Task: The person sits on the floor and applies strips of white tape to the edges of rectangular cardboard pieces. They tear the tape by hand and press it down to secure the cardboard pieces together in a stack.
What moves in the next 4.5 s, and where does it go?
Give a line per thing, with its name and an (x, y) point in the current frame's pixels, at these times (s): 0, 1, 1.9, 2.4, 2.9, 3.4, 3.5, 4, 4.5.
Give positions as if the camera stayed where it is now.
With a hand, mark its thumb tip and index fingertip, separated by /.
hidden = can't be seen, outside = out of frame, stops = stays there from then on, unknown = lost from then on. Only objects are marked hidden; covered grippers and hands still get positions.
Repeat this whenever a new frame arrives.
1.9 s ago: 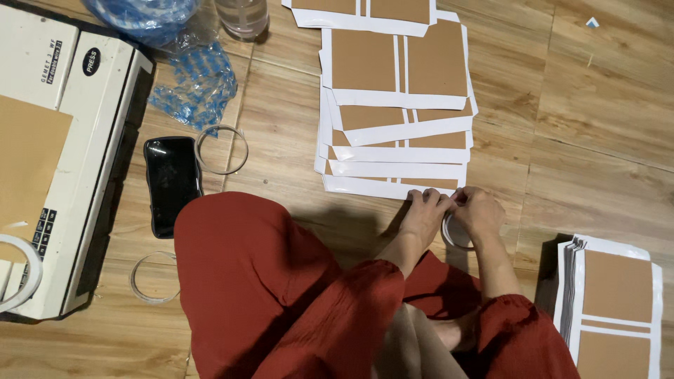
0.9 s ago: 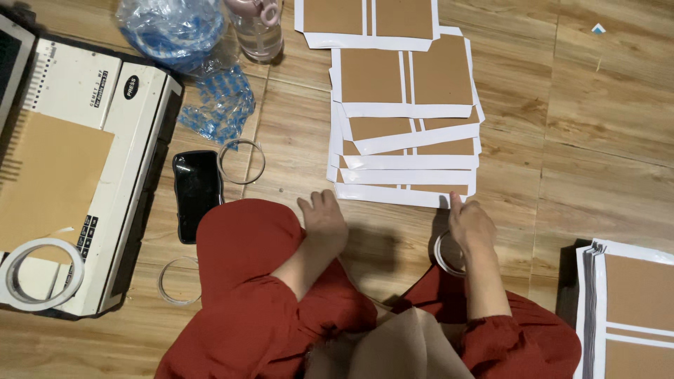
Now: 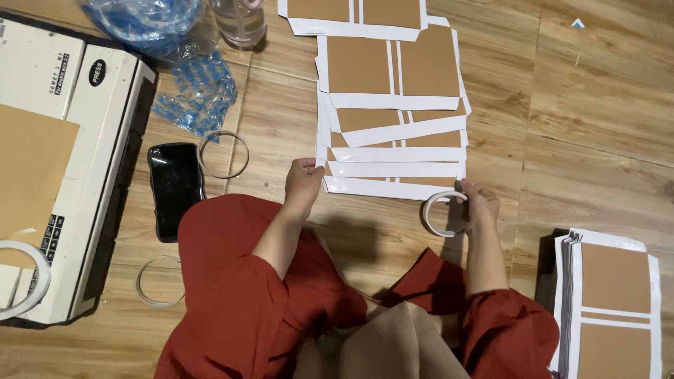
white tape roll: (445, 214) (454, 175) (409, 228) (372, 210) (373, 201) (371, 208) (365, 208) (373, 206) (370, 208)
brown cardboard piece with white edges: (393, 182) (400, 144) (387, 155) stops
left hand: (321, 168)/(313, 162) (335, 158)/(329, 145) (360, 187)/(357, 190) (340, 179)/(342, 190) (356, 180)/(355, 187) (340, 178)/(338, 186) (335, 171)/(326, 183) (333, 183)/(335, 181) (326, 183)/(333, 179)
right hand: (463, 180)/(464, 187) (467, 143)/(469, 153) (419, 198)/(413, 198) (355, 184)/(355, 187) (356, 188)/(367, 189) (357, 186)/(359, 185) (347, 188)/(349, 185) (353, 187)/(357, 183) (353, 187)/(355, 185)

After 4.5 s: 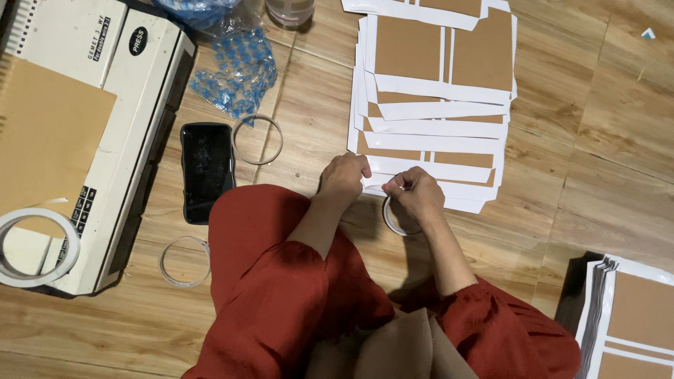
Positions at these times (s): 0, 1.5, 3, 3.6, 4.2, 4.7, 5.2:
white tape roll: (403, 214) (499, 227) (507, 226) (509, 231) (484, 270) (464, 244) (495, 235)
brown cardboard piece with white edges: (427, 159) (427, 159) (427, 159) (427, 159) (427, 159) (437, 140) (446, 148)
brown cardboard piece with white edges: (448, 188) (448, 188) (448, 188) (448, 188) (458, 193) (447, 165) (453, 172)
brown cardboard piece with white edges: hidden hidden hidden hidden (437, 207) (423, 185) (442, 192)
left hand: (359, 182)/(366, 178) (357, 175)/(362, 174) (358, 221)/(353, 198) (447, 217)/(460, 199) (422, 188)/(419, 186) (394, 146)/(385, 124) (380, 183)/(370, 152)
right hand: (388, 189)/(390, 188) (479, 201)/(479, 196) (492, 201)/(493, 200) (488, 204)/(480, 202) (476, 207)/(490, 212) (480, 206)/(491, 200) (506, 194)/(524, 193)

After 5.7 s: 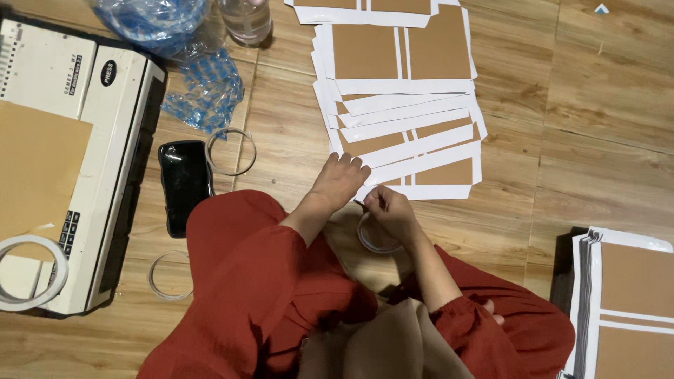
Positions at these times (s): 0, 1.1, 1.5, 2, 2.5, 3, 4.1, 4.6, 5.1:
white tape roll: (380, 232) (375, 224) (374, 221) (375, 225) (453, 213) (494, 210) (484, 219) (478, 226) (496, 233)
left hand: (354, 179)/(358, 175) (338, 183)/(336, 184) (339, 192)/(343, 194) (345, 184)/(345, 183) (343, 179)/(345, 183) (342, 176)/(345, 182) (357, 229)/(356, 209) (444, 215)/(444, 202) (437, 219)/(439, 200)
right hand: (368, 200)/(369, 202) (361, 197)/(363, 201) (359, 197)/(363, 200) (358, 200)/(363, 201) (431, 205)/(444, 202) (472, 195)/(475, 194) (465, 197)/(468, 196) (461, 203)/(463, 200) (499, 181)/(507, 190)

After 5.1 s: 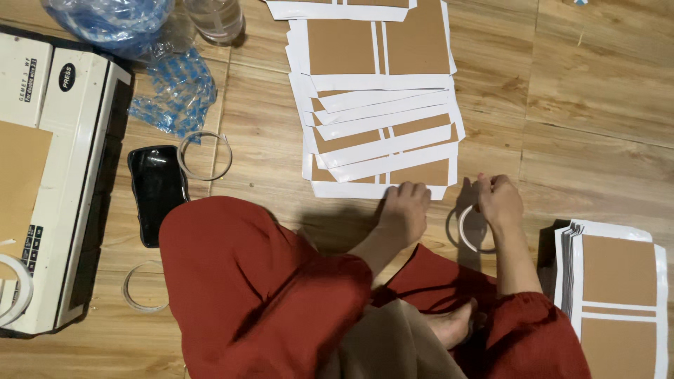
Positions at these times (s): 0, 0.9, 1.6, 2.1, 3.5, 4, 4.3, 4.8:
white tape roll: (480, 228) (452, 197) (382, 219) (340, 220) (462, 209) (467, 216) (465, 217) (461, 223)
brown cardboard piece with white edges: (386, 179) (391, 172) (379, 164) stops
left hand: (422, 216)/(423, 197) (316, 149)/(314, 141) (320, 159)/(325, 152) (312, 180)/(316, 186) (308, 176)/(311, 176) (307, 175)/(312, 176) (309, 176)/(311, 179) (313, 213)/(304, 203)
right hand: (482, 176)/(491, 184) (463, 167)/(464, 168) (380, 190)/(374, 192) (328, 190)/(333, 193) (438, 197)/(448, 194) (444, 198)/(448, 196) stops

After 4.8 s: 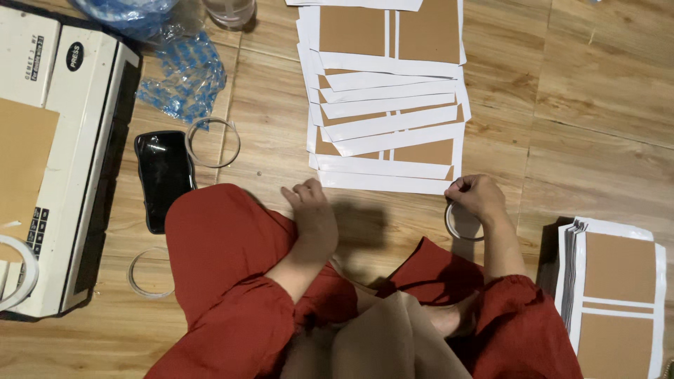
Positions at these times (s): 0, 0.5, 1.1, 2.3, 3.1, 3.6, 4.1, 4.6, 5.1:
white tape roll: (465, 219) (466, 216) (464, 228) (425, 234) (381, 227) (371, 217) (355, 206) stops
brown cardboard piece with white edges: (389, 157) (389, 157) (389, 157) (407, 143) (418, 130) (403, 133) stops
brown cardboard piece with white edges: (385, 183) (385, 183) (385, 183) (402, 167) (414, 154) (398, 159) stops
left hand: (320, 204)/(311, 193) (426, 199)/(426, 188) (357, 176)/(336, 147) (345, 154)/(343, 158) (356, 151)/(354, 150) (340, 162)/(340, 165) (325, 174)/(334, 175) stops
right hand: (447, 193)/(451, 194) (450, 196)/(450, 192) (462, 172)/(460, 178) (444, 187)/(440, 191) (378, 191)/(382, 174) (370, 187)/(365, 188) (342, 178)/(346, 179) stops

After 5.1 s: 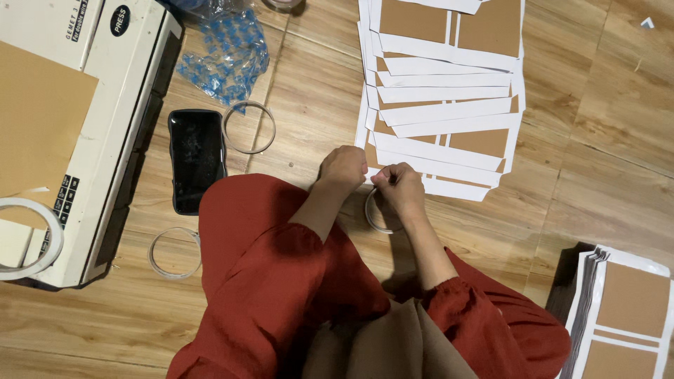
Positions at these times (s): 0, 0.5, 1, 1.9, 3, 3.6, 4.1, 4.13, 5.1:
white tape roll: (386, 211) (464, 211) (504, 223) (493, 226) (460, 253) (444, 223) (446, 231) (449, 231) (465, 227)
brown cardboard piece with white edges: (439, 171) (439, 171) (439, 171) (439, 171) (447, 180) (476, 170) (475, 177) stops
brown cardboard piece with white edges: (439, 185) (439, 185) (439, 185) (439, 185) (435, 194) (455, 180) (437, 187) (439, 186) (457, 180)
left hand: (359, 173)/(365, 175) (358, 166)/(358, 166) (355, 167)/(357, 167) (466, 214)/(465, 200) (383, 174)/(385, 163) (410, 170)/(405, 173) (370, 164)/(354, 150) (364, 165)/(351, 157) (384, 179)/(379, 147)
right hand: (376, 179)/(378, 180) (443, 196)/(452, 192) (482, 201)/(488, 200) (481, 202)/(485, 202) (453, 207)/(476, 195) (471, 189)/(459, 203) (467, 201)/(466, 219) (470, 202)/(469, 220) (493, 201)/(484, 210)

